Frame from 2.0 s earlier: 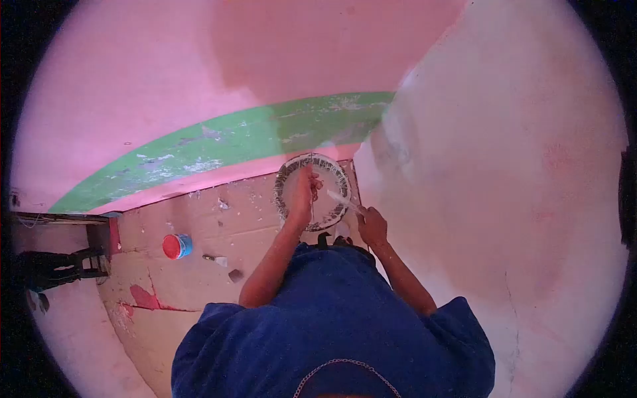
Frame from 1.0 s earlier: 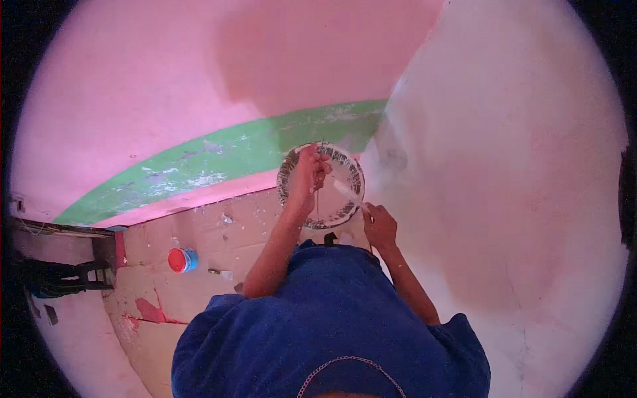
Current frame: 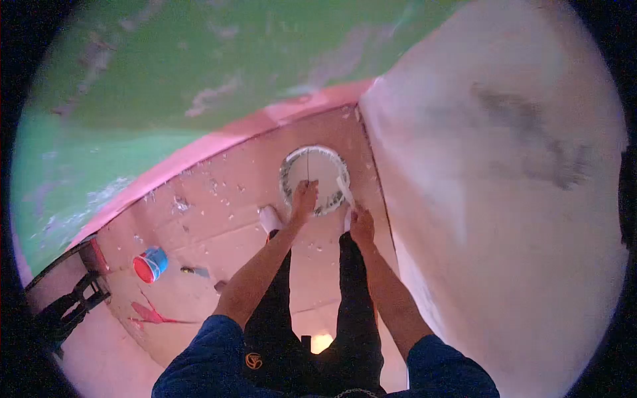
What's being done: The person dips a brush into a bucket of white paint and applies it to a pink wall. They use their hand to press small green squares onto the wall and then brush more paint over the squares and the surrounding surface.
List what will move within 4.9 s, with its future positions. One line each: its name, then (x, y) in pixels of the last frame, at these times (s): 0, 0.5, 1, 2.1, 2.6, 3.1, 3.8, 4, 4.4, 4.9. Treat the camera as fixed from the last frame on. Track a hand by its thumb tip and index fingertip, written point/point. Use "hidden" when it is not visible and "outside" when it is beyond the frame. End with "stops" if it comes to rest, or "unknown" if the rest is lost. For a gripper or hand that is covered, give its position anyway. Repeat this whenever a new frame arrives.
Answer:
flat paintbrush: (347, 194) (340, 192) (363, 186) hidden hidden hidden hidden hidden hidden hidden
left hand: (314, 181)/(315, 185) (286, 183)/(287, 182) (266, 253)/(266, 248) unknown
right hand: (354, 209)/(356, 203) (349, 207)/(350, 197) (366, 221)/(369, 210) unknown

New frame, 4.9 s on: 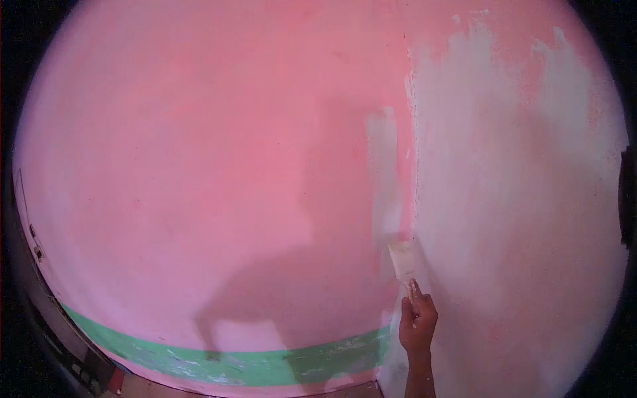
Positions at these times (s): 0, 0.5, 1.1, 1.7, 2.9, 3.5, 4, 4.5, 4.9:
flat paintbrush: (405, 269) (398, 254) (397, 255) (406, 256) (392, 258) (386, 248) (382, 240) (402, 265) (407, 278)
left hand: (209, 397)/(206, 390) (283, 114)/(285, 100) (332, 48)/(329, 47) (330, 56)/(329, 43) outside/(198, 394) unknown
right hand: (406, 300)/(414, 282) (400, 285)/(408, 267) (400, 287)/(406, 269) (408, 288)/(415, 269) (393, 294)/(400, 274) unknown

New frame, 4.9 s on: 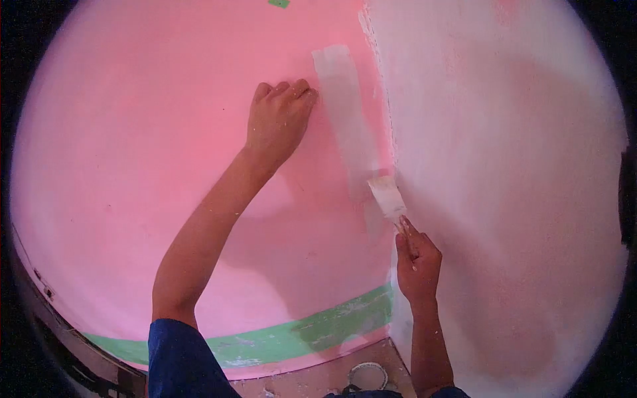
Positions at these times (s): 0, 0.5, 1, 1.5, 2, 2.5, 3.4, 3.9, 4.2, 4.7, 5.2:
flat paintbrush: (392, 205) (391, 206) (389, 208) (393, 207) (389, 205) (390, 207) (386, 207) (390, 208) (391, 205) (380, 214) (387, 229)
left hand: (310, 102)/(309, 98) (304, 107)/(309, 92) (301, 112)/(311, 104) (306, 115)/(310, 107) (306, 113)/(310, 100) (305, 104)/(311, 92) (298, 84)/(306, 68) (299, 298)/(305, 292) (304, 349)/(306, 346) (302, 356)/(303, 354) (299, 363)/(303, 358)
right hand: (401, 236)/(405, 219) (402, 238)/(404, 222) (401, 237)/(402, 221) (403, 237)/(405, 220) (400, 236)/(402, 219) (400, 237)/(403, 220) (398, 236)/(400, 222) (400, 234)/(402, 219) (400, 230)/(402, 216) (388, 236)/(391, 223) (392, 254)/(397, 241)

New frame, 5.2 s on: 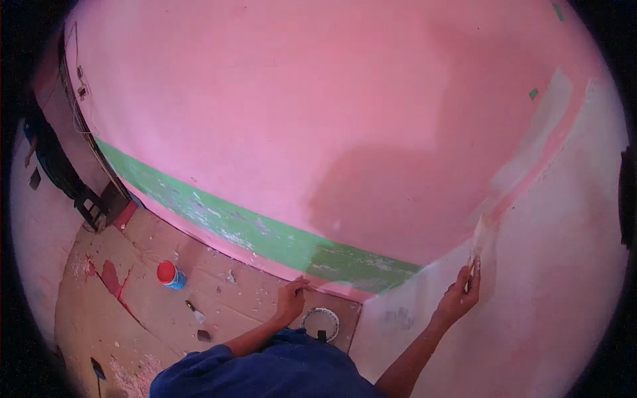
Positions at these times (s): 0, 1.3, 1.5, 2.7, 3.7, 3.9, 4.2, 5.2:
flat paintbrush: (478, 244) (460, 244) (416, 255) (312, 238) (328, 240) (327, 239) (326, 235) (321, 235)
left hand: (301, 287)/(309, 285) (297, 282)/(300, 283) (321, 278)/(323, 282) (310, 263)/(314, 271) (324, 262)/(325, 269) (323, 261)/(323, 268) (323, 256)/(325, 261) (314, 257)/(316, 263)
right hand: (466, 268)/(474, 259) (446, 275)/(454, 266) (405, 283)/(422, 274) (416, 212)/(425, 203) (422, 205)/(426, 203) (419, 207)/(423, 204) (419, 205)/(424, 201) (405, 251)/(408, 248)

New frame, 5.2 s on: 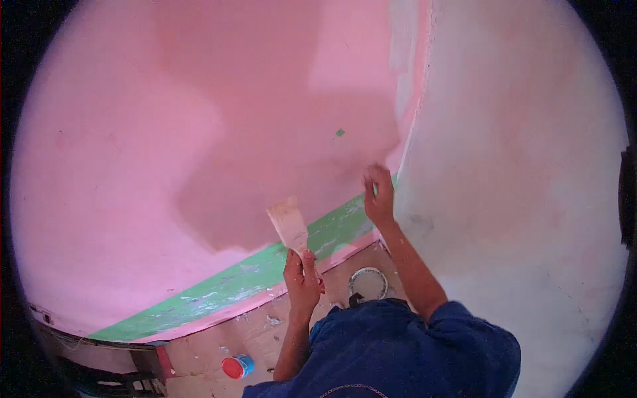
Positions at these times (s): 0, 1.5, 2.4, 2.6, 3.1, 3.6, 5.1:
flat paintbrush: (294, 233) (304, 238) (310, 231) (312, 231) (306, 234) (322, 236) (218, 272)
left hand: (306, 254)/(313, 256) (318, 256)/(323, 265) (322, 251)/(327, 257) (323, 251)/(330, 260) (318, 254)/(323, 262) (331, 257)/(335, 267) (233, 288)/(243, 293)
right hand: (367, 179)/(368, 175) outside outside outside outside (434, 17)/(444, 16) (60, 152)/(55, 137)

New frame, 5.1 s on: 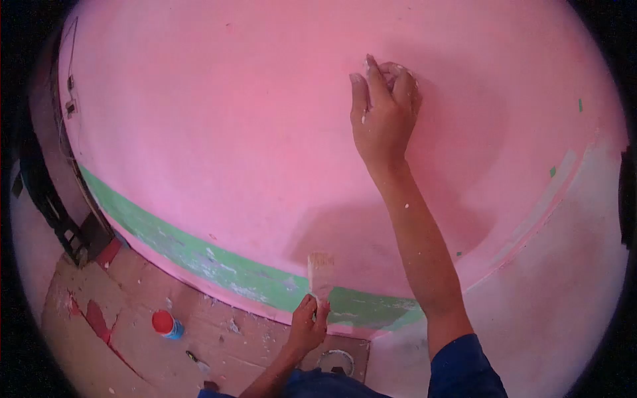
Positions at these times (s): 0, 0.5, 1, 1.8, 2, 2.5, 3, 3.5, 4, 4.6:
flat paintbrush: (320, 283) (312, 268) (310, 274) (312, 284) (320, 286) (315, 288) (320, 289) (308, 286) (243, 300) (235, 317)
small pink tape piece: hidden (357, 67) (377, 173) hidden hidden hidden hidden hidden hidden hidden
left hand: (326, 304)/(324, 312) (310, 290)/(307, 296) (309, 294)/(307, 298) (310, 303)/(307, 307) (315, 306)/(309, 309) (310, 307)/(305, 311) (315, 308)/(310, 311) (304, 304)/(300, 310) (247, 320)/(248, 324) (243, 340)/(246, 346)
right hand: (357, 78)/(368, 63) (358, 65)/(364, 66) (386, 168)/(388, 161) (391, 133)/(397, 128) (389, 134)/(395, 128) (391, 135)/(397, 131) (393, 136)/(400, 131) (383, 144)/(387, 139) (256, 329)/(255, 322) (289, 187)/(295, 180)

